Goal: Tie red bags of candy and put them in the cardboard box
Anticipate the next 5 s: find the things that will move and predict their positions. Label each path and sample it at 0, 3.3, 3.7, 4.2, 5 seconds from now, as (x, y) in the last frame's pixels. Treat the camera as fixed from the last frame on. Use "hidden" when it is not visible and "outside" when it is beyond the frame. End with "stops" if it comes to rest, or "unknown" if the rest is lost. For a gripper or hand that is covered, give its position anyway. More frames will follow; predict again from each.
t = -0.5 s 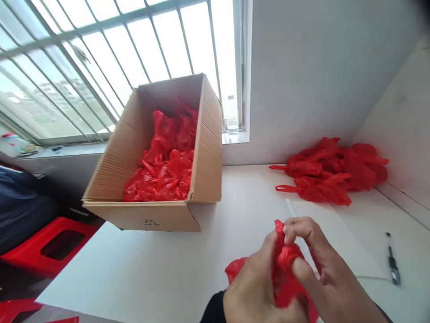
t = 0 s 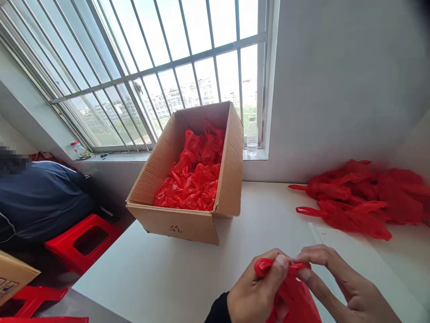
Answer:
red plastic candy bag: (290, 294) hidden (198, 159) stops
red plastic candy bag: (353, 218) (353, 218) (340, 203) (321, 238) (302, 310)

